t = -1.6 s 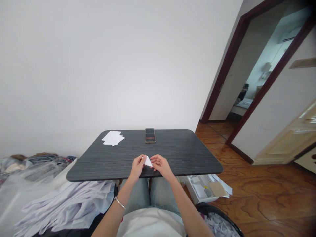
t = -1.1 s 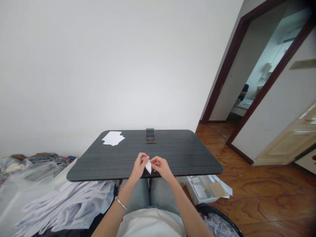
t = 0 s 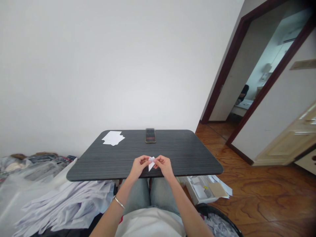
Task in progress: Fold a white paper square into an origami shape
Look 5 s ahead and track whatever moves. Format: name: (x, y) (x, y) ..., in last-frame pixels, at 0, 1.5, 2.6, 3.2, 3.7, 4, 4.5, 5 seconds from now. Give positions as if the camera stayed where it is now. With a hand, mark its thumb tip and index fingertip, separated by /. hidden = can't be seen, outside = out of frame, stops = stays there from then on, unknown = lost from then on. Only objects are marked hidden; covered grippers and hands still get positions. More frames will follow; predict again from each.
left hand: (152, 161)/(151, 160) (152, 162)/(151, 156) (154, 162)/(153, 162) (154, 161)/(150, 166) (154, 162)/(151, 167) (154, 162)/(151, 166) (153, 161)/(150, 166) (156, 166)/(153, 166)

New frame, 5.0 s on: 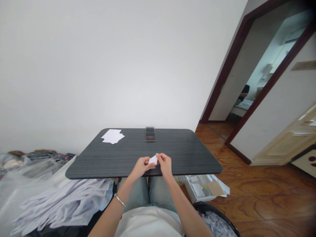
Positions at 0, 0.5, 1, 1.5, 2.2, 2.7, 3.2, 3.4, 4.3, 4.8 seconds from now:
left hand: (156, 165)/(153, 164) (155, 162)/(153, 165) (154, 162)/(152, 165) (154, 160)/(151, 164) (150, 158)/(150, 163) stops

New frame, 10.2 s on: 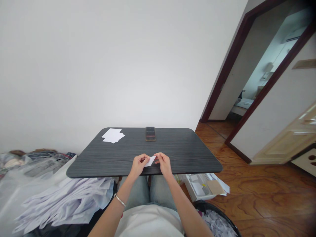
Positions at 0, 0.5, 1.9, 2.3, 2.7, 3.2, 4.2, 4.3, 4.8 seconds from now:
left hand: (151, 158)/(150, 161) (151, 158)/(151, 161) (149, 156)/(148, 161) (151, 157)/(151, 157) (153, 161)/(152, 158) (148, 157)/(148, 157) (151, 159)/(150, 155) (152, 160)/(151, 153) (152, 159)/(152, 157)
right hand: (157, 154)/(153, 157) (155, 156)/(153, 159) (152, 157)/(151, 161) (157, 153)/(156, 158) (155, 155)/(155, 159) (156, 154)/(153, 152) (154, 157)/(154, 152) stops

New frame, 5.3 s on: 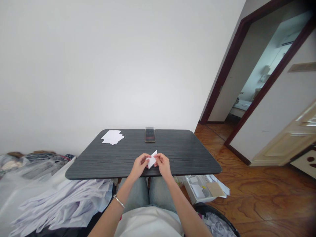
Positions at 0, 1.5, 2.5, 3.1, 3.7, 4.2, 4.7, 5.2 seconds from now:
left hand: (151, 160)/(151, 159) (147, 156)/(150, 154) (149, 158)/(151, 155) (153, 164)/(152, 152) (154, 166)/(153, 154) (150, 160)/(151, 157) (150, 158)/(149, 157) (150, 157)/(149, 158)
right hand: (156, 157)/(154, 158) (152, 164)/(151, 157) (153, 161)/(152, 157) (156, 159)/(154, 155) stops

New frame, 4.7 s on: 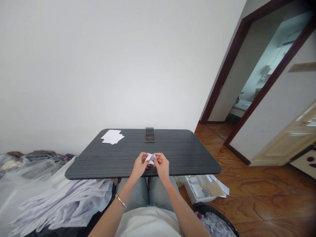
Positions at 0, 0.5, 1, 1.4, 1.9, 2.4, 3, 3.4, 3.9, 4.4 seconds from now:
right hand: (154, 158)/(154, 155) (154, 158)/(154, 157) (152, 158)/(153, 159) (151, 160)/(151, 160) (151, 160)/(151, 160) (151, 160)/(151, 159) (154, 159)/(153, 160) (152, 161)/(151, 162) stops

